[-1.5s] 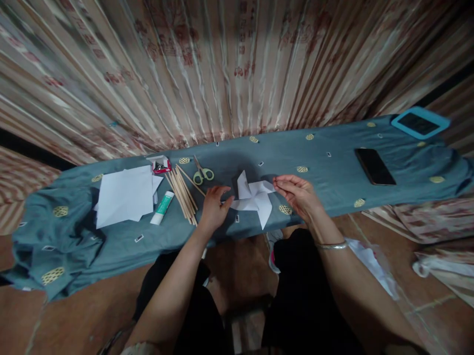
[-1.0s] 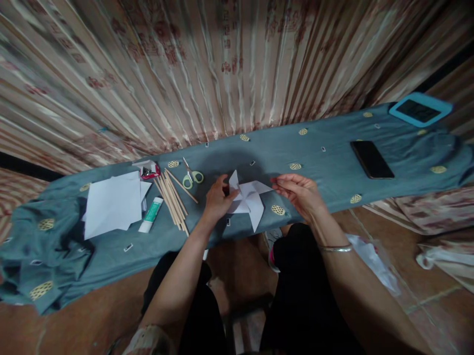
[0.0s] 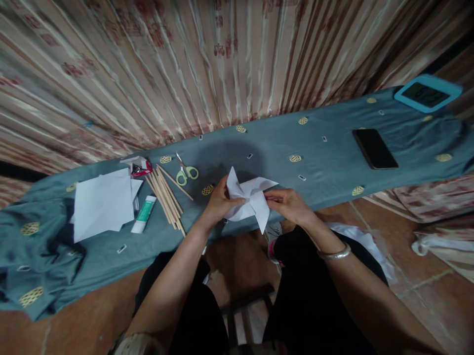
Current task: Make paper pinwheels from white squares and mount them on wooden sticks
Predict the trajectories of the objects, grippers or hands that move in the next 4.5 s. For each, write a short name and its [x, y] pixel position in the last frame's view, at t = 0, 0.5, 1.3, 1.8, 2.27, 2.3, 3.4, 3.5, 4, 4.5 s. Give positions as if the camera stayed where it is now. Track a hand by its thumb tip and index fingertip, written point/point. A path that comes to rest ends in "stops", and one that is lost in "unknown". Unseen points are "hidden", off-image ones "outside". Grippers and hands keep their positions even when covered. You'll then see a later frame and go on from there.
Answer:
white paper pinwheel: [249, 198] [245, 205] [232, 191] [230, 188] [226, 188] [226, 188] [227, 189] [228, 189] [224, 183] [220, 184]
left hand: [246, 200]/[236, 176] [246, 207]/[235, 181] [232, 192]/[219, 178] [230, 190]/[216, 175] [226, 190]/[222, 184] [226, 190]/[222, 184] [228, 191]/[223, 184] [229, 190]/[224, 184] [225, 185]/[220, 181] [219, 187]/[215, 185]
right hand: [266, 203]/[258, 200] [261, 197]/[257, 194] [269, 181]/[270, 179] [264, 185]/[265, 177] [263, 189]/[256, 189] [263, 190]/[256, 189] [267, 194]/[258, 191] [269, 193]/[259, 189] [269, 183]/[268, 179] [229, 201]/[230, 200]

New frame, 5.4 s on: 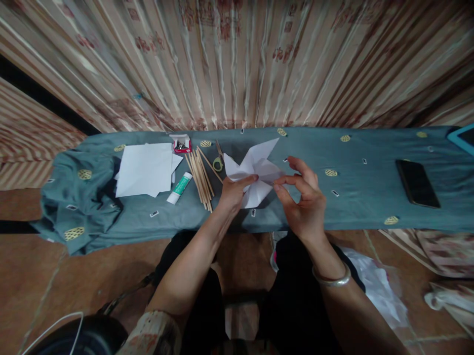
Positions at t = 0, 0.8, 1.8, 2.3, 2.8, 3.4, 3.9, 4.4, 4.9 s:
white paper pinwheel: [256, 175] [255, 175] [257, 181] [257, 182] stops
small metal thumbtack: [275, 183] [276, 183] [267, 185] [260, 186] stops
left hand: [260, 177]/[253, 172] [259, 177]/[252, 173] [259, 184]/[253, 178] [260, 187]/[255, 180] [259, 188]/[256, 182] stops
right hand: [276, 185]/[274, 185] [279, 186]/[277, 185] [268, 188]/[265, 189] [264, 189]/[263, 190] stops

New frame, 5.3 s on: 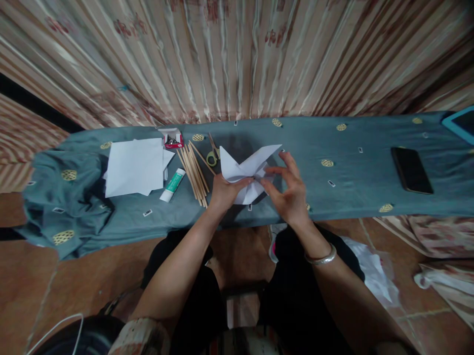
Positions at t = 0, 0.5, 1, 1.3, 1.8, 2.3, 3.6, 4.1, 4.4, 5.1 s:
white paper pinwheel: [252, 177] [257, 184] [254, 185] [253, 184] [253, 183] [255, 184] [265, 179] [265, 178] [262, 178] [261, 180]
wooden stick: [204, 161] [204, 161] [204, 161] [204, 161] [204, 161] [204, 161] [204, 161] [204, 164] [203, 163] [217, 152]
left hand: [255, 180]/[246, 174] [259, 186]/[252, 179] [256, 187]/[250, 182] [254, 185]/[248, 179] [255, 184]/[248, 178] [256, 187]/[250, 180] [209, 167]/[213, 162] [216, 174]/[214, 171] [214, 174]/[213, 171] [218, 177]/[220, 174]
right hand: [263, 179]/[266, 174] [260, 187]/[259, 185] [257, 187]/[257, 187] [256, 185]/[253, 183] [255, 185]/[254, 186] [256, 187]/[254, 183] [268, 182]/[270, 178] [267, 180]/[269, 176] [265, 181]/[266, 178] [264, 184]/[266, 181]

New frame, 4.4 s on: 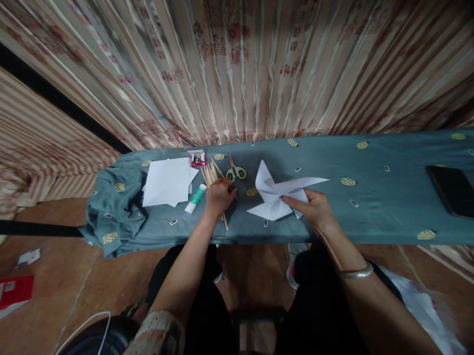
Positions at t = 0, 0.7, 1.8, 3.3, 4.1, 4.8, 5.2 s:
white paper pinwheel: [279, 195] [278, 197] [268, 237] [272, 241] [272, 236] [270, 242] [270, 242]
wooden stick: [224, 179] [238, 171] [280, 217] [258, 225] [256, 232] [257, 227] [270, 220]
left hand: [233, 189]/[233, 186] [237, 192]/[239, 190] [272, 240]/[267, 237] [269, 214]/[271, 210] [274, 227]/[278, 225] stops
right hand: [282, 198]/[283, 195] [281, 201]/[283, 198] [279, 237]/[275, 229] [285, 238]/[280, 237] [291, 238]/[282, 222] [292, 245]/[281, 228] [294, 241]/[281, 226]

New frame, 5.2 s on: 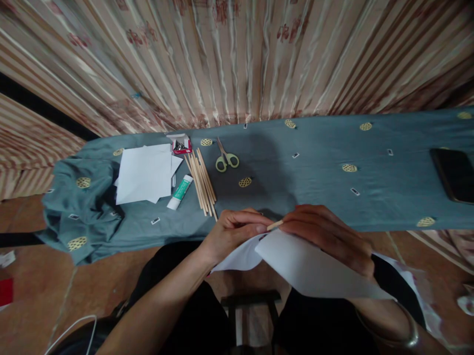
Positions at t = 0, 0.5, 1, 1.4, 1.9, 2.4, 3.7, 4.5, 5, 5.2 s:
white paper pinwheel: [267, 250] [268, 241] [268, 243] [269, 241] [263, 225] [260, 223] [255, 249] [263, 226] stops
left hand: [272, 229]/[275, 227] [267, 227]/[271, 223] [266, 228]/[271, 224] [268, 230]/[271, 225] [267, 225]/[259, 221] [267, 225]/[259, 223] [258, 243]/[261, 238] [265, 230]/[254, 236] stops
right hand: [297, 249]/[281, 231] [281, 241]/[277, 231] [278, 244]/[276, 234] [280, 242]/[276, 235] [273, 224]/[273, 221] [269, 222]/[264, 211] [277, 251]/[263, 229] [267, 225]/[262, 219] [270, 225]/[261, 220] [273, 224]/[265, 220]

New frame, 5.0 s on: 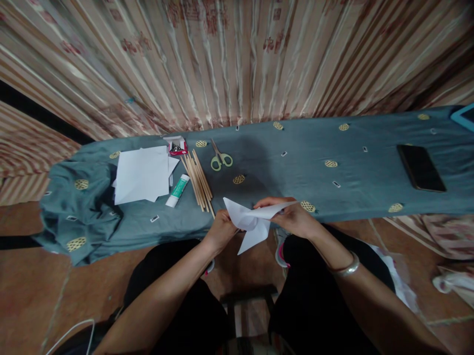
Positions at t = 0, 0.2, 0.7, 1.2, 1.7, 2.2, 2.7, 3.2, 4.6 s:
white paper pinwheel: [253, 217] [256, 218] [254, 216] [255, 215] [271, 187] [276, 177] [276, 167] [262, 148] [268, 147]
wooden stick: hidden hidden hidden hidden hidden hidden [249, 213] [247, 193] [248, 188]
small metal thumbtack: hidden hidden hidden hidden hidden hidden [277, 167] [265, 147] [269, 148]
left hand: [255, 218]/[246, 224] [255, 220]/[247, 226] [247, 223]/[241, 233] [253, 218]/[245, 231] [252, 211]/[251, 213] [255, 213]/[255, 214] [257, 209]/[256, 205] [254, 189]/[251, 185] [251, 192]/[251, 186]
right hand: [262, 216]/[254, 212] [265, 214]/[257, 212] [261, 213]/[255, 212] [260, 211]/[255, 208] [275, 189]/[270, 187] [280, 178]/[274, 175] [294, 165]/[282, 160] [298, 158]/[292, 145] [271, 176]/[268, 174]

